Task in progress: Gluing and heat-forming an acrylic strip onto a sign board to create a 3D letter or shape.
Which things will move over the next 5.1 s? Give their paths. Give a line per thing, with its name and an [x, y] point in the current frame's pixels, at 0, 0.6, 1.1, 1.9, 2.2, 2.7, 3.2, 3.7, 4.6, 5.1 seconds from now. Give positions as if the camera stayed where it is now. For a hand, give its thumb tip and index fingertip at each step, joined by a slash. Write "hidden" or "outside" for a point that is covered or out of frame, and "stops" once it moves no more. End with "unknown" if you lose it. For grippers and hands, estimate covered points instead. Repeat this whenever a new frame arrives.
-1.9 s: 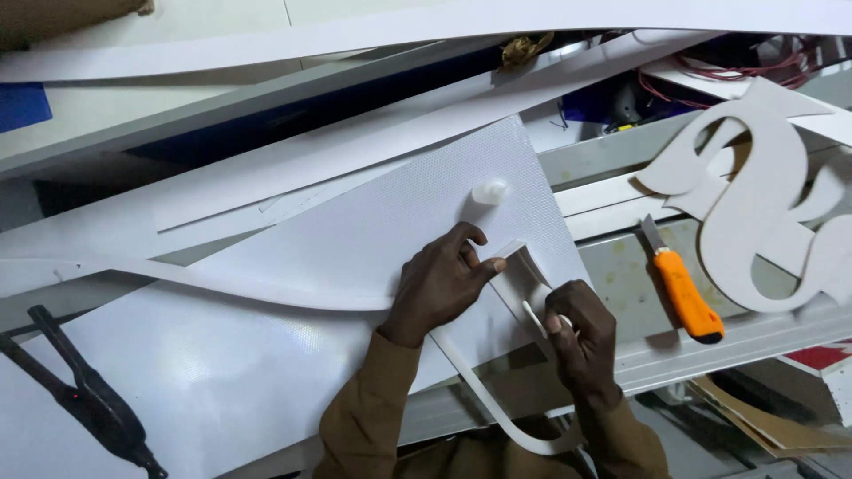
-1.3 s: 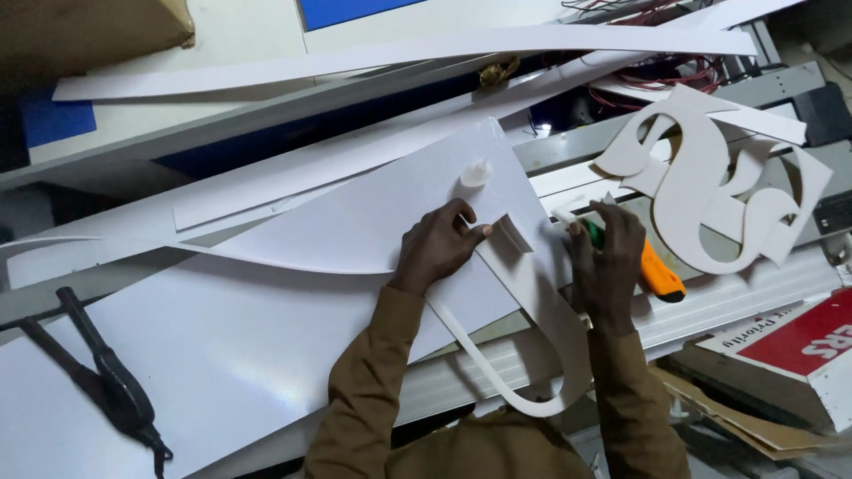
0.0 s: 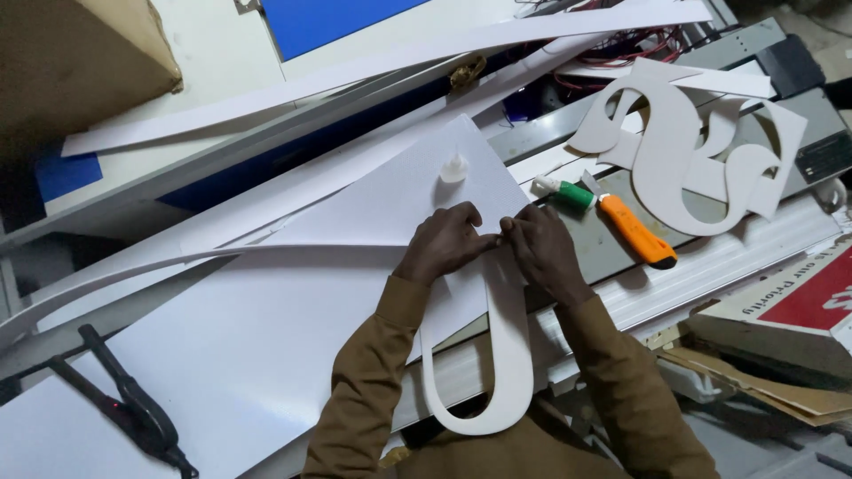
black hair straightener: [133, 410] [133, 410] [133, 410] [157, 412] [260, 373] [473, 328] [627, 257] [496, 201] [439, 187] [446, 186]
white U-shaped acrylic letter: [509, 339] [500, 335] [458, 340] [442, 399] [442, 399] [442, 399] [484, 324] [486, 313] [480, 306] [482, 301]
long white acrylic strip with folded end: [246, 250] [222, 252] [200, 231] [187, 240] [187, 240] [187, 240] [236, 227] [266, 229] [276, 236] [285, 235]
left hand: [499, 239]/[479, 226] [501, 235]/[472, 215] [431, 260]/[397, 228] [186, 444]/[143, 456] [266, 452]/[216, 427] [448, 434]/[420, 333] [450, 230]/[458, 224] [458, 222]/[460, 233] [455, 225]/[451, 232] [447, 237]/[454, 235]
right hand: [505, 223]/[509, 245] [504, 213]/[508, 227] [492, 204]/[489, 216] [331, 375]/[324, 372] [300, 427]/[259, 421] [470, 373]/[477, 332] [624, 236]/[655, 227] [499, 209]/[525, 181] [454, 215]/[480, 177] [461, 224]/[484, 183]

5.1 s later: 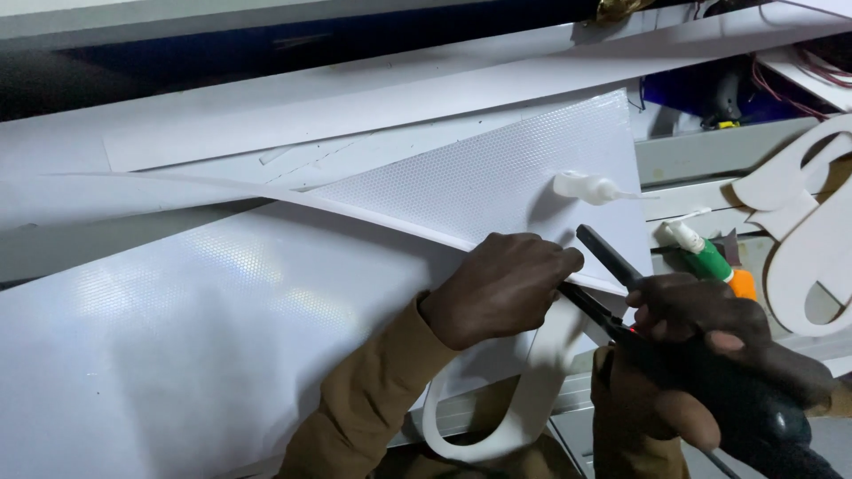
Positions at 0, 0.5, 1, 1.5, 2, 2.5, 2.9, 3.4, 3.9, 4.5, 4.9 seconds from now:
black hair straightener: [692, 366] [670, 365] [672, 355] [681, 366] [746, 461] outside outside outside outside outside outside
white U-shaped acrylic letter: [546, 366] [540, 376] [534, 381] [541, 380] [541, 381] [542, 371] [535, 364] [539, 375] [545, 386] [542, 377] [542, 372]
long white acrylic strip with folded end: [286, 194] [287, 197] [281, 199] [291, 199] [227, 178] [189, 177] [182, 173] [172, 180] [188, 184] [190, 178] [196, 170]
left hand: [533, 280]/[547, 287] [555, 292]/[556, 284] [555, 275]/[552, 290] [544, 280]/[554, 294] [558, 281]/[560, 285] [550, 296]/[559, 288] [552, 289]/[558, 274] [559, 297]/[575, 276] [566, 314]/[575, 287] [551, 297]/[559, 278] [549, 290]/[562, 272]
right hand: [702, 451]/[725, 344] [703, 348]/[650, 334] [686, 376]/[692, 333] [671, 339]/[647, 323] [641, 366]/[712, 338] [634, 387]/[688, 328] [632, 402]/[705, 348] [660, 428]/[724, 401] [661, 412]/[729, 379] [659, 411]/[720, 372] [652, 402]/[719, 359]

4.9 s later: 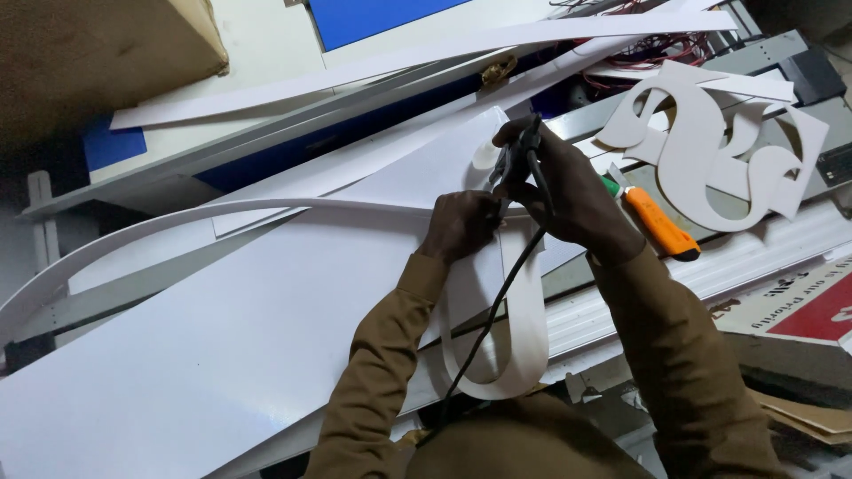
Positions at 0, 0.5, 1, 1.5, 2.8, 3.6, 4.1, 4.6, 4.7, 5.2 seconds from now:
black hair straightener: [515, 162] [515, 163] [514, 169] [516, 171] [514, 169] [516, 172] [533, 218] [360, 317] [347, 323] [337, 291]
white U-shaped acrylic letter: [526, 313] [533, 316] [533, 317] [538, 321] [554, 314] [556, 314] [562, 313] [546, 287] [546, 286] [551, 319]
long white acrylic strip with folded end: [266, 202] [264, 205] [252, 208] [250, 211] [248, 221] [249, 223] [243, 226] [239, 217] [235, 211] [246, 210]
left hand: [495, 229]/[498, 213] [498, 223]/[502, 211] [496, 222]/[496, 214] [497, 226]/[499, 212] [501, 230]/[502, 218] [496, 225]/[505, 209] [487, 222]/[498, 210] [480, 224]/[492, 215] [479, 224]/[489, 211] [488, 225]/[483, 222]
right hand: [498, 192]/[490, 136] [495, 196]/[491, 142] [502, 197]/[493, 137] [501, 198]/[496, 140] [508, 197]/[499, 140] [510, 196]/[501, 141] [514, 227]/[509, 197] [353, 355]/[339, 339] [319, 350]/[310, 325] [488, 236]/[475, 217]

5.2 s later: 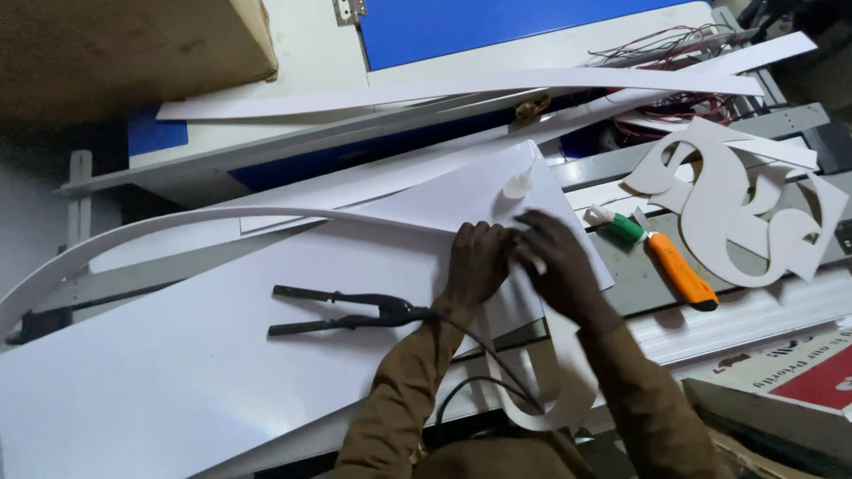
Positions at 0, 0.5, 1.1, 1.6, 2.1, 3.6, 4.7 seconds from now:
white U-shaped acrylic letter: [566, 349] [552, 344] [560, 337] [509, 301] [447, 281] [467, 258] [462, 265]
long white acrylic strip with folded end: [280, 212] [306, 233] [297, 238] [307, 245] [322, 272] [389, 248] [381, 252]
left hand: [510, 249]/[505, 246] [508, 251]/[506, 242] [469, 243]/[476, 241] [478, 250]/[487, 246] [521, 271]/[523, 274] [561, 259]/[560, 255] [556, 266]/[547, 264]
right hand: [512, 260]/[502, 240] [573, 261]/[576, 253] [577, 257]/[579, 251] [575, 252]/[573, 250] [585, 257]/[573, 260] [576, 273]/[562, 250] [579, 282]/[564, 268]

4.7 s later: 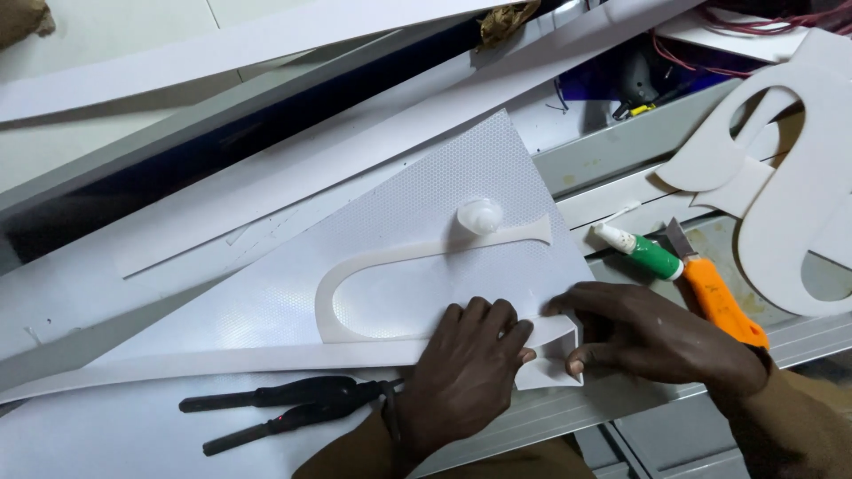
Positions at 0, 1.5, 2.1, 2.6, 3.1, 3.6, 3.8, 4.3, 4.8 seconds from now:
white U-shaped acrylic letter: [399, 341] [399, 341] [399, 341] [392, 341] [387, 353] [384, 356] [387, 357] stops
long white acrylic strip with folded end: [273, 358] [272, 371] [272, 371] [187, 381] [208, 391] [217, 396] [215, 394] [219, 392] [220, 386]
translucent white glue bottle: [479, 217] [479, 217] [479, 217] [479, 217] [534, 246] [616, 424] [590, 407] [577, 386] [572, 387]
left hand: [531, 350]/[519, 338] [545, 341]/[531, 332] [545, 345]/[541, 325] [541, 340]/[543, 317] [534, 342]/[534, 330] [533, 341]/[530, 337] [535, 341]/[528, 339] [537, 343]/[522, 345] [532, 339]/[529, 335]
right hand: [564, 363]/[546, 319] [563, 364]/[546, 316] [563, 365]/[546, 316] [572, 342]/[562, 283] [517, 279]/[513, 232] [598, 432]/[626, 435] [584, 417]/[594, 416] [570, 396]/[574, 393] [568, 398]/[567, 394]

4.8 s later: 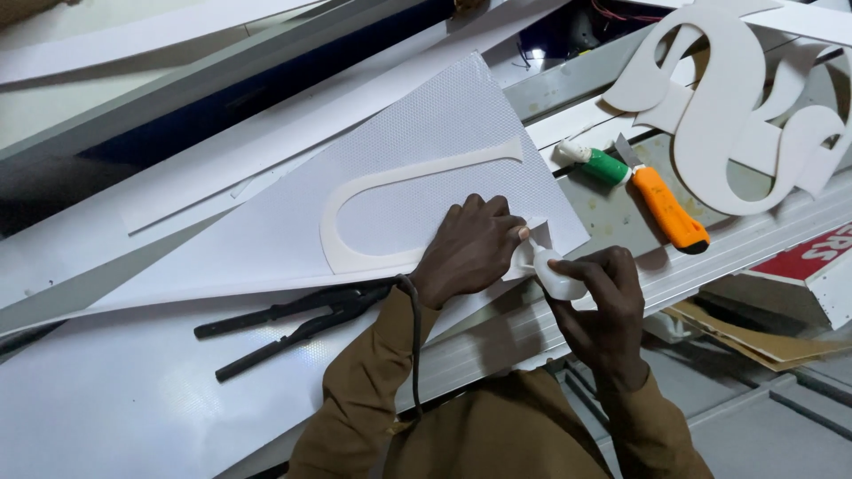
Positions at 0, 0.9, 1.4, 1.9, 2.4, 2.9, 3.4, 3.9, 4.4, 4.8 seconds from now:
long white acrylic strip with folded end: [246, 286] [248, 287] [244, 295] [237, 292] [248, 291] [281, 276] [278, 283] [269, 304] [269, 304] [283, 295]
green and white spray bottle: [599, 164] [599, 164] [576, 169] [595, 257] [594, 188] [589, 153] stops
translucent white glue bottle: [558, 275] [503, 166] [497, 171] stops
left hand: [520, 230]/[517, 239] [528, 228]/[515, 238] [525, 229]/[525, 226] [523, 227]/[523, 225] [529, 227]/[525, 225] [526, 227]/[518, 230] [492, 249]/[502, 237] [507, 241]/[507, 237] [512, 275]/[511, 239] [499, 247]/[509, 240]
right hand: [555, 279]/[553, 267] [499, 180]/[500, 147] [566, 173]/[574, 147] [623, 252]/[572, 262] [625, 168]/[610, 166] [551, 217]/[536, 209] [543, 218]/[529, 217] [539, 217]/[527, 219] [533, 213]/[527, 224] [536, 211]/[531, 225]

